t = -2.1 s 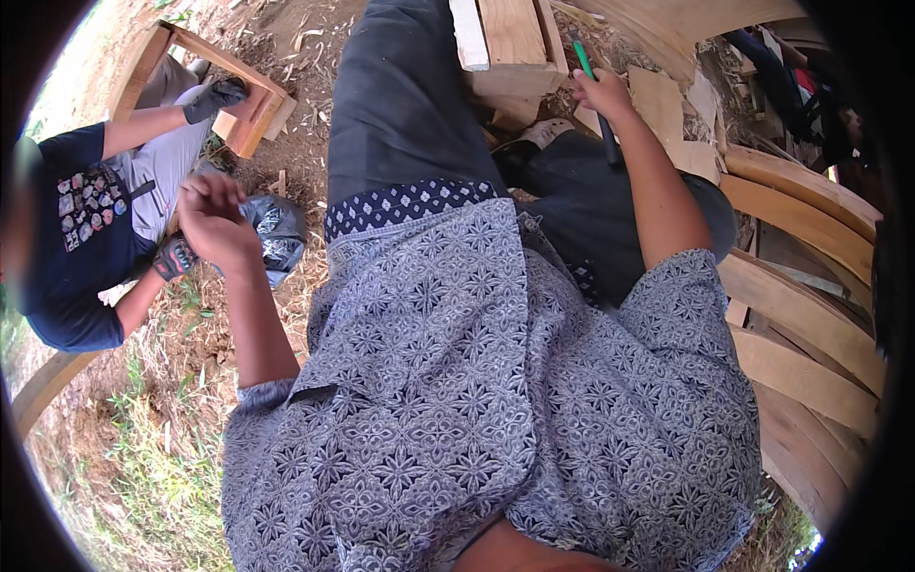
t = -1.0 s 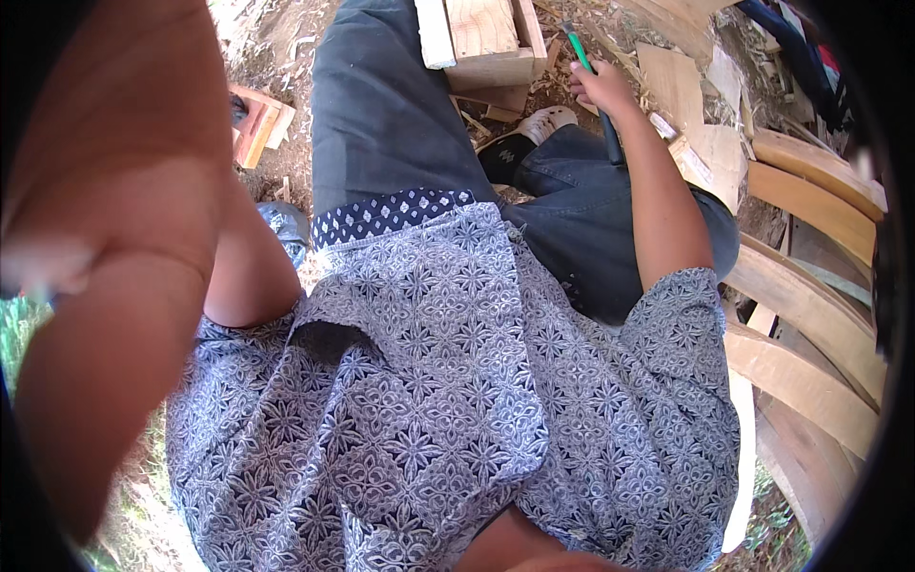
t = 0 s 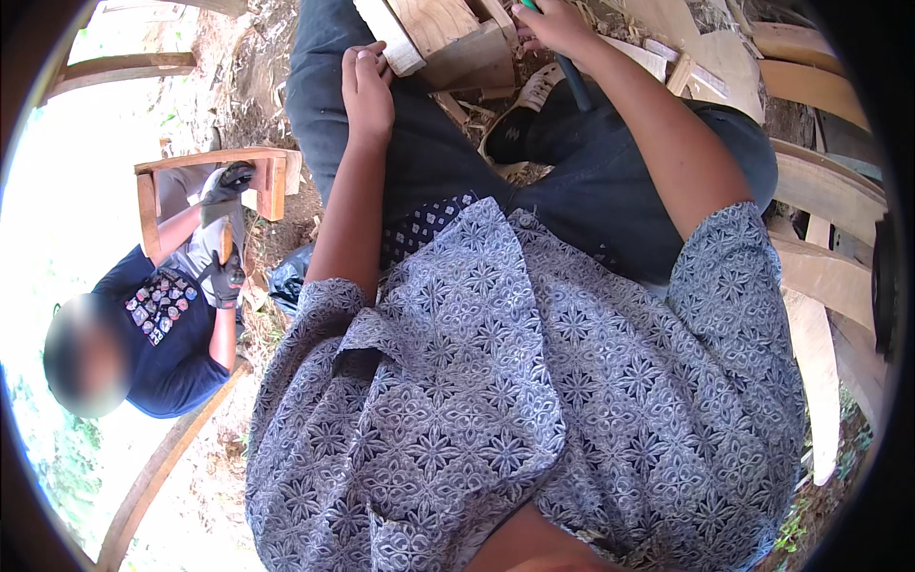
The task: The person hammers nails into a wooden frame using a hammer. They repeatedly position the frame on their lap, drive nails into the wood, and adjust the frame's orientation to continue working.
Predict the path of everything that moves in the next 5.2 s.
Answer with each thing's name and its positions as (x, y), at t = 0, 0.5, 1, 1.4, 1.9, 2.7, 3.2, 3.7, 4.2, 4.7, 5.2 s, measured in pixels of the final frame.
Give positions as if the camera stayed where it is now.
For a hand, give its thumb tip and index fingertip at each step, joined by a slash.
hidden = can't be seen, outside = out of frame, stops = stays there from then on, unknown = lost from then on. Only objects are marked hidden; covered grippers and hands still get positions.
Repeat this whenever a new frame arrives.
green and black claw hammer: (546, 29) (571, 73) (569, 71) (570, 73) (570, 73) (582, 71) (479, 29) (491, 42) (487, 52) (498, 31) (503, 38)
thin metal nail: hidden hidden (407, 42) (410, 43) (417, 47) (428, 53) hidden hidden hidden hidden hidden
left hand: (366, 49)/(375, 44) (388, 46)/(391, 35) (406, 46)/(401, 37) (409, 46)/(405, 37) (412, 47)/(402, 46) (423, 49)/(413, 50) (428, 47)/(425, 51) (430, 51)/(428, 50) (440, 51)/(426, 51) (425, 56)/(411, 38) (427, 60)/(425, 57)
right hand: (516, 7)/(520, 16) (518, 6)/(523, 19) (517, 6)/(522, 18) (516, 5)/(520, 19) (517, 5)/(520, 17) outside (456, 42)/(442, 15) (476, 54)/(467, 32) (472, 61)/(465, 40) (474, 48)/(464, 28) (483, 58)/(475, 35)

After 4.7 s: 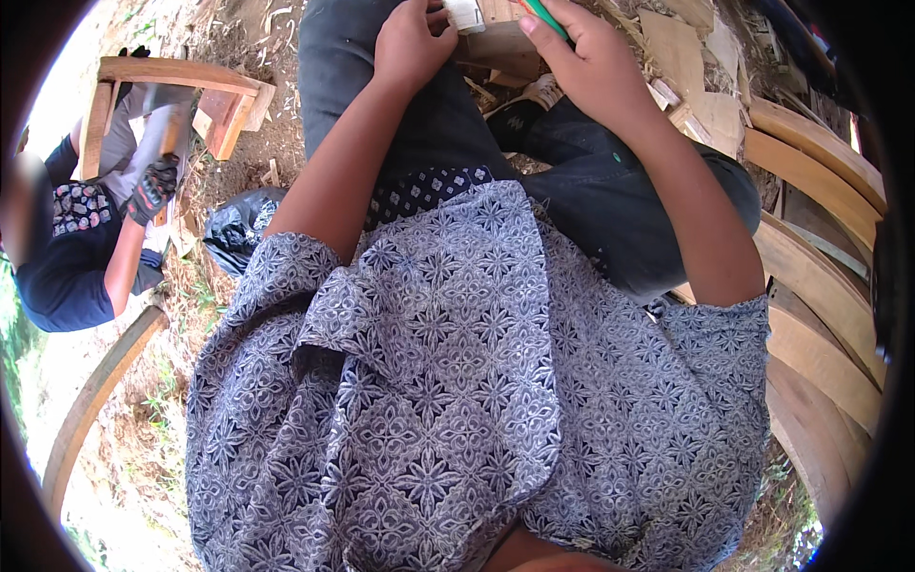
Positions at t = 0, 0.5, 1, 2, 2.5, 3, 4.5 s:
green and black claw hammer: (550, 21) (551, 30) (535, 40) (556, 22) (539, 40) (537, 46) (557, 43)
left hand: (449, 22)/(442, 1) (453, 26)/(450, 23) (454, 30)/(451, 20) (469, 22)/(452, 19) (471, 44)/(452, 18) (469, 48)/(453, 22) (462, 26)/outside
right hand: (521, 28)/(514, 7) (526, 41)/(520, 18) (524, 45)/(525, 25) (530, 20)/(523, 4) (528, 40)/(523, 24) (533, 39)/(527, 25) (545, 56)/(537, 45)

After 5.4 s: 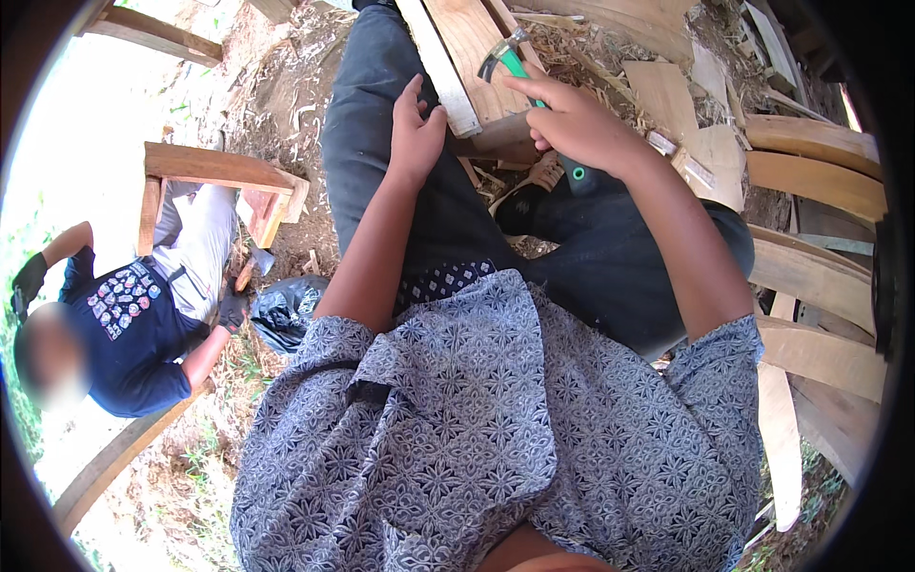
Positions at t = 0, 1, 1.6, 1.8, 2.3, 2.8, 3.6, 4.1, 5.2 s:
green and black claw hammer: (538, 100) (463, 99) (467, 98) (474, 105) (454, 93) (464, 92) (460, 87) (469, 120) (764, 78)
curved wooden frame: (472, 64) (484, 129) (481, 129) (474, 113) (500, 114) (500, 115) (484, 116) (470, 131) (520, 47)
left hand: (442, 107)/(419, 78) (475, 61)/(485, 65) (473, 57)/(484, 68) (472, 54)/(479, 63) (478, 59)/(481, 64) (473, 61)/(475, 60) (455, 34)/(462, 40) (456, 37)/(458, 42) (66, 206)/(73, 179)
right hand: (538, 117)/(508, 83) (416, 111)/(432, 105) (415, 110)/(441, 104) (418, 98)/(452, 112) outside/(407, 23) outside/(403, 18) outside outside unknown

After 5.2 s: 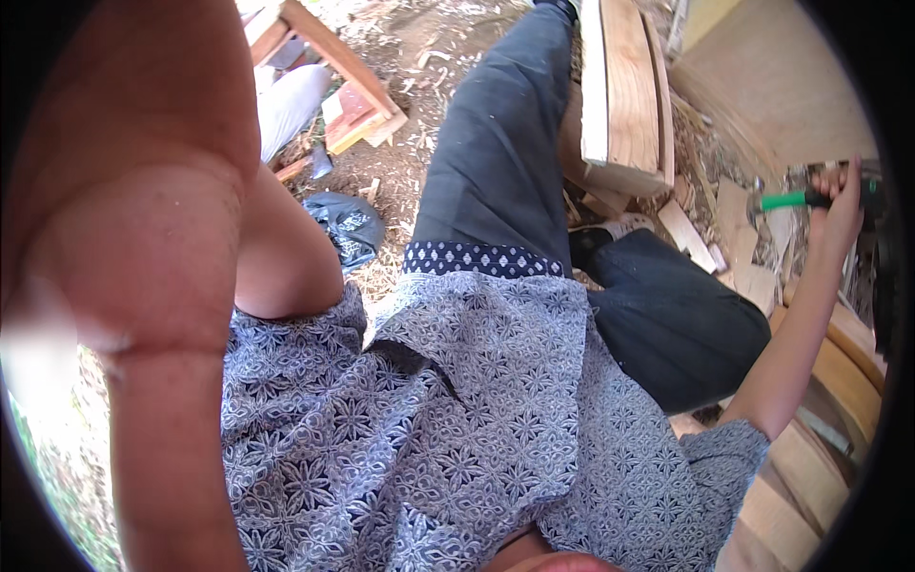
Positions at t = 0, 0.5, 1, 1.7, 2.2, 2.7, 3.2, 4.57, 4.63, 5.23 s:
green and black claw hammer: (801, 199) (785, 227) (775, 234) (717, 218) (717, 215) (714, 202) (754, 227) (688, 164) (692, 162) (684, 175)
left hand: (156, 70)/(166, 50) (169, 113)/(157, 126) (480, 10)/outside (645, 259)/(637, 246) (636, 248)/(633, 243) (612, 178)/(609, 173) (573, 142)/(568, 135) stops
right hand: (848, 146)/(841, 178) (832, 190)/(822, 217) (821, 197)/(813, 208) (762, 169)/(735, 172) (762, 172)/(741, 172) (755, 172)/(741, 180) (823, 213)/(803, 224) (677, 174)/(671, 167) (682, 166)/(677, 164) (659, 170)/(661, 185)

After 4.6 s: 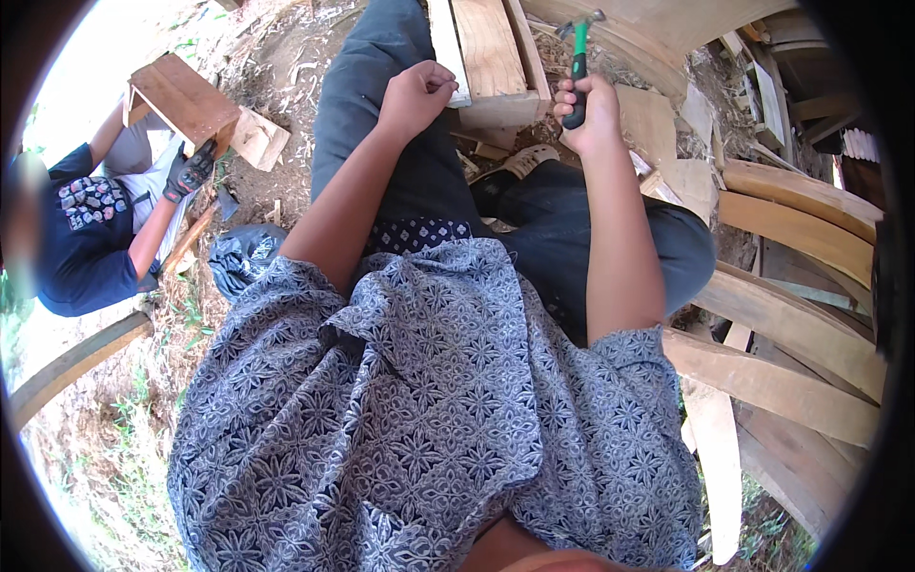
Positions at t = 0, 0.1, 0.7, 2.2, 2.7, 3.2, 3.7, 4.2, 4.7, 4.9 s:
green and black claw hammer: (579, 71) (584, 68) (582, 84) (579, 93) (597, 109) (562, 91) (565, 104) (558, 93) (568, 80) (575, 77)
curved wooden frame: (486, 57) (486, 57) (486, 57) (486, 57) (486, 57) (486, 57) (486, 57) (486, 57) (486, 57) (482, 16)
thin metal nail: hidden hidden hidden hidden hidden hidden hidden hidden (497, 74) (514, 56)
left hand: (453, 84)/(446, 80) (455, 85)/(449, 81) (452, 85)/(446, 82) (444, 78)/(442, 74) (450, 76)/(449, 74) (467, 84)/(462, 83) (465, 88)/(461, 87) (474, 79)/(478, 75) (474, 53)/(486, 40) (443, 27)/(436, 30)
right hand: (569, 84)/(562, 80) (573, 75)/(569, 75) (553, 88)/(560, 102) (575, 85)/(565, 93) (574, 88)/(565, 91) (532, 82)/(524, 84) (549, 94)/(550, 92) (527, 82)/(525, 75) (524, 74)/(512, 67) (533, 66)/(518, 55)

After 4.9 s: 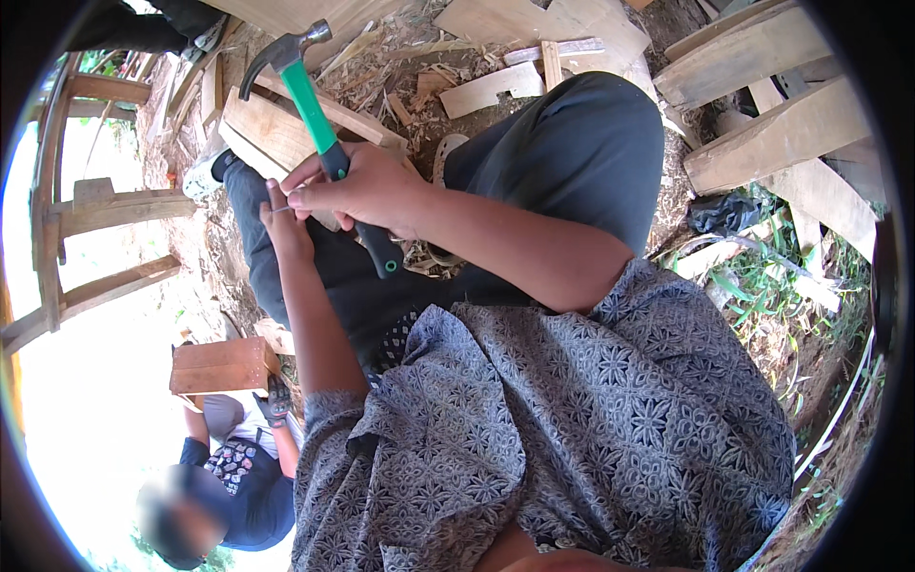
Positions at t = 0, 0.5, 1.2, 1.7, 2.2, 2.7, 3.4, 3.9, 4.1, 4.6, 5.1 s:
green and black claw hammer: (329, 149) (318, 184) (392, 98) (375, 99) (378, 89) (437, 51) (432, 74) (433, 81) (441, 82) (437, 81) (437, 73)
curved wooden frame: (286, 140) (326, 142) (302, 149) (302, 155) (318, 159) (340, 157) (356, 174) (375, 167) (368, 171) (379, 166) (365, 151)
thin metal nail: (283, 209) (268, 243) (308, 161) (343, 106) (349, 101) hidden hidden hidden hidden hidden hidden
left hand: (275, 186)/(282, 180) (287, 199)/(303, 171) (300, 154)/(308, 150) (305, 152)/(308, 150) (325, 131)/(313, 131) (354, 85)/(311, 105) (393, 79)/(340, 96) (425, 75)/(375, 75) (430, 67)/(371, 68) (440, 65)/(423, 76) (361, 109)/(371, 102)
right hand: (293, 202)/(290, 194) (281, 230)/(276, 225) (344, 125)/(332, 117) (346, 115)/(344, 107) (349, 98)/(354, 91) (403, 55)/(413, 55) (409, 81)/(417, 78) (412, 84)/(421, 86) (418, 81)/(425, 84) (417, 80)/(424, 82) (408, 91)/(403, 82)

